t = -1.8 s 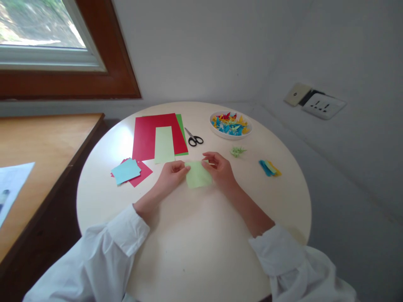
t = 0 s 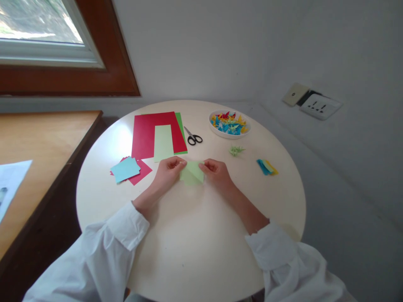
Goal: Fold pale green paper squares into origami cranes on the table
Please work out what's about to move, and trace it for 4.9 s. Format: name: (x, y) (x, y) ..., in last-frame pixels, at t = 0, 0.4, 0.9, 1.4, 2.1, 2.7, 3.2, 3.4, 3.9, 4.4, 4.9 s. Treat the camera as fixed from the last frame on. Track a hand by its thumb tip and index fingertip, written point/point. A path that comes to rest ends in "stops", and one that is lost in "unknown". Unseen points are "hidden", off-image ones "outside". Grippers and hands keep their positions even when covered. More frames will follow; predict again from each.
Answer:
pale green paper square with diagonal crease: (195, 172) (194, 180) (196, 180) (203, 171) (199, 178) (199, 179) (192, 163) (192, 161) (194, 166) (200, 174) (204, 179)
flat pale green paper square: (188, 175) (189, 185) (190, 183) (199, 172) (194, 182) (194, 184) (191, 164) (191, 163) (193, 167) (198, 176) (203, 180)
left hand: (188, 163)/(187, 167) (190, 171)/(189, 174) (188, 172)/(187, 175) (184, 168)/(182, 171) (192, 170)/(188, 176) (190, 171)/(189, 176) (182, 158)/(179, 167) (182, 158)/(179, 166) (184, 160)/(182, 165) (189, 170)/(188, 174) (197, 177)/(194, 182)
right hand: (198, 165)/(201, 172) (196, 169)/(197, 176) (198, 167)/(199, 174) (209, 161)/(208, 166) (199, 168)/(195, 164) (201, 168)/(200, 170) (211, 158)/(212, 160) (206, 160)/(208, 162) (204, 162)/(206, 158) (203, 163)/(204, 160) (200, 169)/(198, 155)

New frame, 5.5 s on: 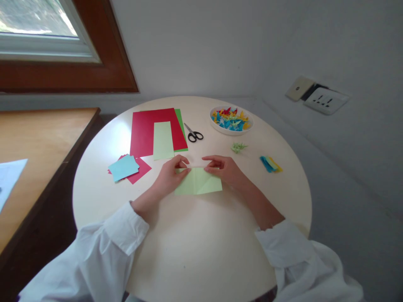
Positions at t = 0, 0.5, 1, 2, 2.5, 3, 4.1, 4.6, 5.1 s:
pale green paper square with diagonal crease: (207, 180) (207, 180) (208, 182) (207, 184) (208, 182) (208, 182) (208, 183) (210, 183) (214, 174)
flat pale green paper square: (185, 183) (191, 182) (195, 184) (194, 184) (193, 182) (192, 182) (192, 181) (193, 181) (189, 177)
left hand: (188, 169)/(188, 167) (187, 173)/(192, 173) (186, 184)/(194, 172) (190, 185)/(194, 173) (193, 188)/(194, 172) (192, 188)/(194, 171) (193, 189)/(194, 171) (194, 190)/(194, 171) (189, 183)/(190, 165)
right hand: (204, 170)/(201, 160) (207, 170)/(203, 166) (210, 169)/(204, 167) (212, 172)/(205, 166) (213, 173)/(209, 165) (214, 174)/(210, 166) (216, 183)/(211, 172) (217, 184)/(211, 171) (220, 176)/(217, 165)

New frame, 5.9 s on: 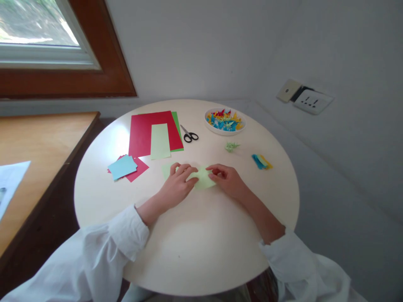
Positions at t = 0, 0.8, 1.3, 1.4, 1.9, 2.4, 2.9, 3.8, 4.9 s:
left hand: (192, 180)/(197, 181) (197, 184)/(197, 186) (198, 197)/(201, 199) (200, 199)/(206, 196) (200, 201)/(208, 190) (200, 200)/(207, 188) (200, 200)/(206, 188) (200, 199)/(205, 187) (205, 201)/(209, 189)
right hand: (210, 175)/(205, 171) (210, 184)/(207, 187) (213, 181)/(213, 186) (213, 179)/(212, 184) (212, 178)/(211, 182) stops

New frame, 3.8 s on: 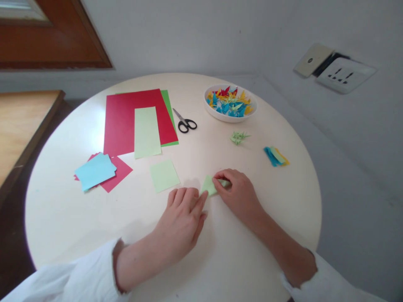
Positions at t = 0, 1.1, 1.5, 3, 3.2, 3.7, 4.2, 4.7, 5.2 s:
left hand: (202, 211)/(207, 193) (208, 214)/(212, 195) (209, 212)/(213, 194) (211, 211)/(218, 193) stops
right hand: (216, 179)/(215, 182) (216, 179)/(214, 182) (216, 179)/(215, 181) (215, 179)/(214, 182) (215, 181)/(213, 180) (219, 181)/(220, 172) (229, 179)/(226, 170) (246, 182)/(232, 172) (229, 203)/(212, 192)

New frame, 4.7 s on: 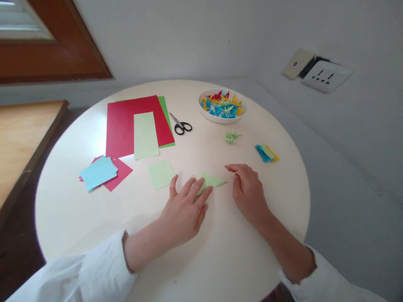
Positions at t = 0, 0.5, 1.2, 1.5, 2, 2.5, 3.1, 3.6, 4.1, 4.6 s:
left hand: (206, 205)/(212, 190) (206, 204)/(212, 188) (194, 200)/(207, 196) (191, 201)/(205, 197) (183, 205)/(194, 205) (201, 220)/(207, 193) (201, 216)/(206, 195) (199, 196)/(201, 182) (197, 191)/(201, 179) (197, 190)/(199, 182)
right hand: (237, 177)/(224, 169) (223, 197)/(207, 187) (219, 198)/(205, 190) (220, 198)/(205, 191) (220, 198)/(204, 191) (219, 198)/(205, 192) (231, 192)/(220, 185) (222, 188)/(221, 180) (223, 189)/(219, 186) (222, 191)/(217, 184)

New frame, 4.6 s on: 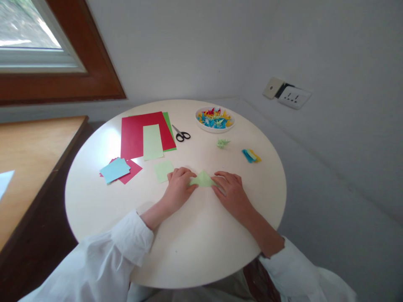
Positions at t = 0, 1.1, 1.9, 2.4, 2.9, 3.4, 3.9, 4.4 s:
pale green paper square with diagonal crease: (203, 180) (197, 173) (182, 158) (183, 158) (183, 160) (201, 144) (195, 148) (185, 156)
left hand: (194, 185)/(196, 179) (184, 172)/(189, 174) (172, 160)/(175, 154) (179, 157)/(176, 151) (182, 162)/(179, 152) (164, 148)/(161, 143) (165, 151)/(167, 145) (177, 165)/(184, 160)
right hand: (215, 184)/(210, 180) (217, 174)/(200, 171) (193, 158)/(187, 156) (196, 156)/(185, 151) (195, 161)/(180, 157) (207, 152)/(198, 142) (202, 155)/(193, 147) (193, 163)/(182, 159)

